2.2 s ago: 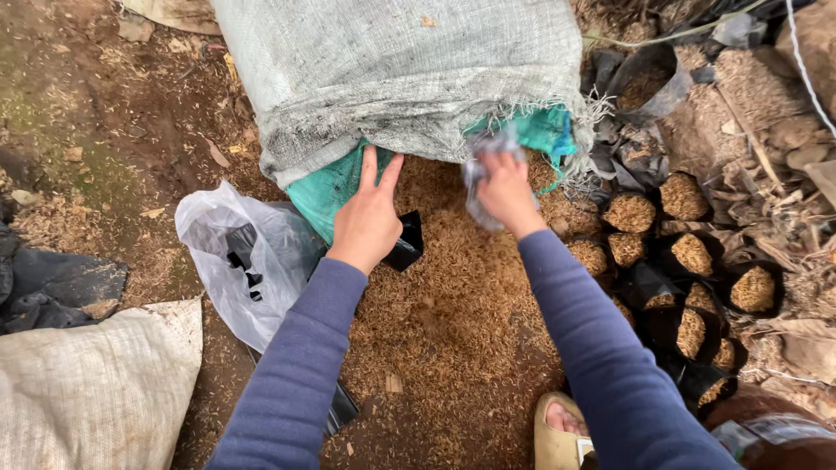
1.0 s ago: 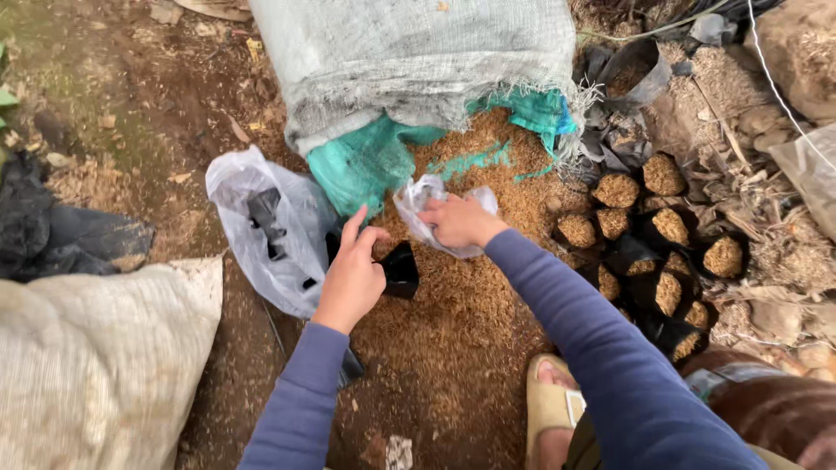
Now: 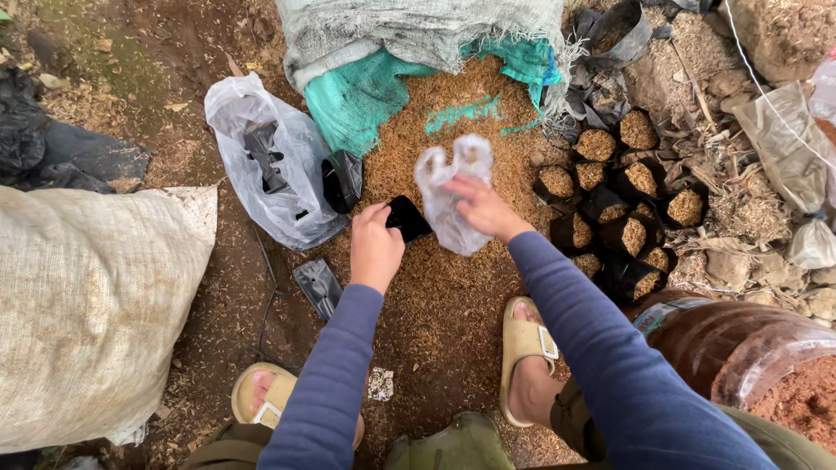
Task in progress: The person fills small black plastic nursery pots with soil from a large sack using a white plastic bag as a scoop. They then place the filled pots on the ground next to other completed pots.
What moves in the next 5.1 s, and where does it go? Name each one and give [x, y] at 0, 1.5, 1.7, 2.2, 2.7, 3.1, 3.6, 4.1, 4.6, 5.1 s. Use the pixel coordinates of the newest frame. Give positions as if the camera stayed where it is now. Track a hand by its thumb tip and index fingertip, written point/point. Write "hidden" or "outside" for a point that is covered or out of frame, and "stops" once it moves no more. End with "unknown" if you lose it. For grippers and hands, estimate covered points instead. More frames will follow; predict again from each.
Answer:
white plastic bag: [452, 193] [459, 149] [473, 129] [464, 176] [472, 157] [418, 144] [463, 172] [469, 197] stops
small black nursery pot: [406, 219] [441, 193] [436, 192] [408, 194] [413, 188] [413, 184] [411, 189] [398, 190] [397, 178] [385, 185]
left hand: [388, 229]/[387, 210] [433, 210]/[425, 182] [425, 210]/[416, 179] [398, 209]/[389, 185] [401, 199]/[396, 175] [404, 199]/[397, 173] [397, 202]/[391, 179] [388, 204]/[378, 177] [386, 181]/[371, 161] [400, 179]/[386, 169]
right hand: [456, 211]/[440, 180] [465, 180]/[451, 157] [481, 170]/[466, 144] [458, 216]/[446, 182] [477, 181]/[467, 157] [440, 171]/[423, 149] [460, 183]/[459, 156] [420, 184]/[433, 184] [420, 160]/[424, 162] [407, 166]/[418, 162]

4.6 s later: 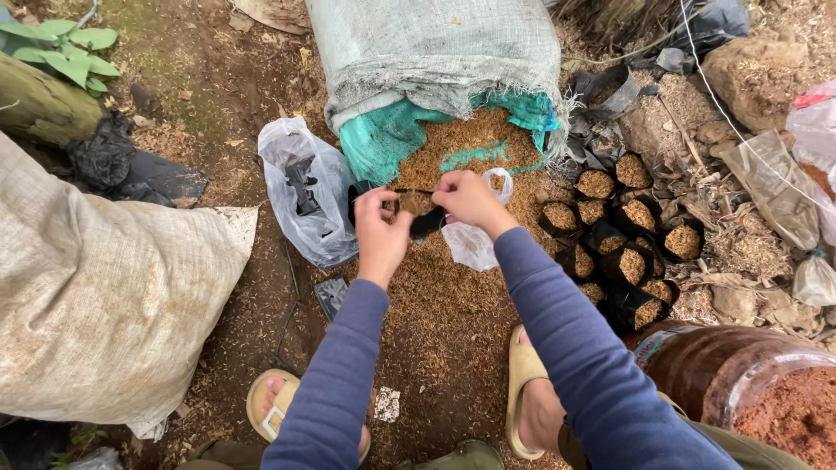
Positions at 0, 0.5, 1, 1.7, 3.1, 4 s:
small black nursery pot: [415, 211] [404, 217] [382, 195] [385, 204] [424, 225] [421, 215]
left hand: [406, 213]/[393, 197] [418, 212]/[407, 204] [359, 197]/[374, 195] [393, 203]/[388, 189] [414, 222]/[405, 230] [410, 212]/[400, 224]
right hand: [436, 197]/[440, 199] [424, 200]/[434, 197] [424, 207]/[418, 191] [401, 211]/[428, 209] [421, 223]/[443, 206] [435, 204]/[441, 206]

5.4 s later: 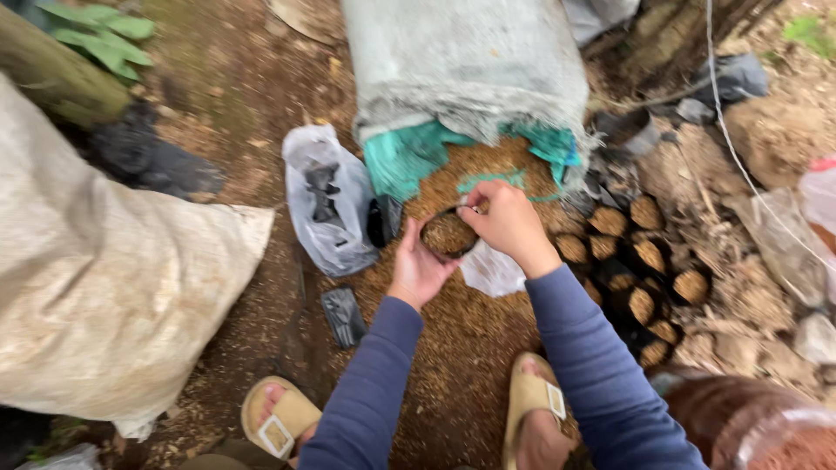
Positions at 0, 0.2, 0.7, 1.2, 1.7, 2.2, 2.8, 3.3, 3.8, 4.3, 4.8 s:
white plastic bag: [489, 265] [489, 265] [489, 265] [489, 265] [492, 246] [496, 256] [466, 213] [485, 211] [496, 250] stops
small black nursery pot: [449, 235] [447, 235] [421, 257] [436, 269] [435, 267] [447, 256] [446, 256] [447, 255] [434, 260] [476, 235] [733, 321]
left hand: [410, 218]/[440, 215] [409, 223]/[442, 220] [392, 247]/[423, 254] [430, 264]/[419, 246] [420, 268]/[422, 261] [431, 259]/[439, 239] [433, 263]/[441, 240] [440, 261]/[435, 242] [422, 266]/[405, 271] [452, 242]/[432, 258] [433, 309]/[422, 307]
right hand: [466, 212]/[475, 207] [469, 225]/[480, 220] [468, 252]/[472, 248] [467, 254]/[468, 242] [480, 267]/[478, 245] [490, 276]/[485, 258] [465, 249]/[460, 231] [480, 242]/[475, 225] [446, 257]/[464, 264] [487, 229]/[488, 235] [763, 320]/[762, 328]

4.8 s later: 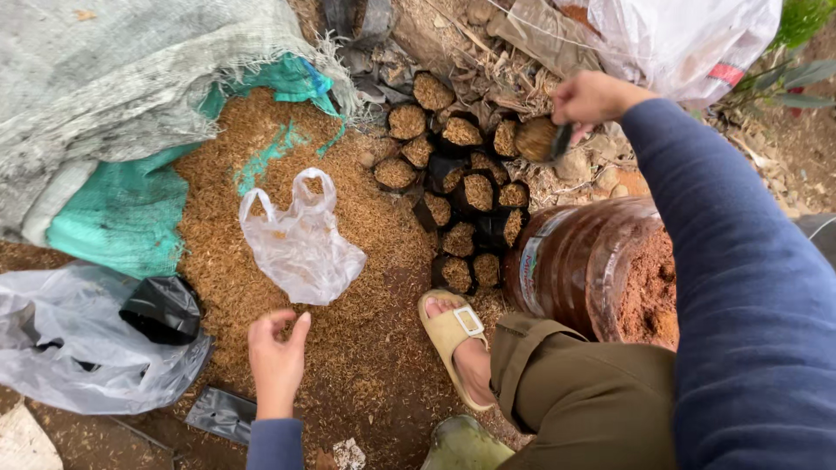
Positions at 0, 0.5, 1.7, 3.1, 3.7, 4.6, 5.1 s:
white plastic bag: [300, 245] [300, 245] [300, 245] [300, 245] [276, 234] [326, 241] [325, 251]
small black nursery pot: [541, 138] [537, 188] [532, 181] stops
small black nursery pot: [162, 309] [162, 309] [162, 309] [233, 318] [298, 288] [236, 295] [252, 274]
left hand: [301, 321]/[293, 324] [304, 339]/[304, 338] [268, 340]/[229, 326] [221, 319]/[212, 305] [281, 277]/[268, 238] [231, 300]/[226, 290] [256, 287]/[239, 266]
right hand: [562, 118]/[564, 126] [556, 170]/[550, 169] [300, 268]/[310, 218] [335, 237]/[333, 228] [339, 220]/[334, 214] [351, 274]/[326, 222] [335, 259]/[324, 235]

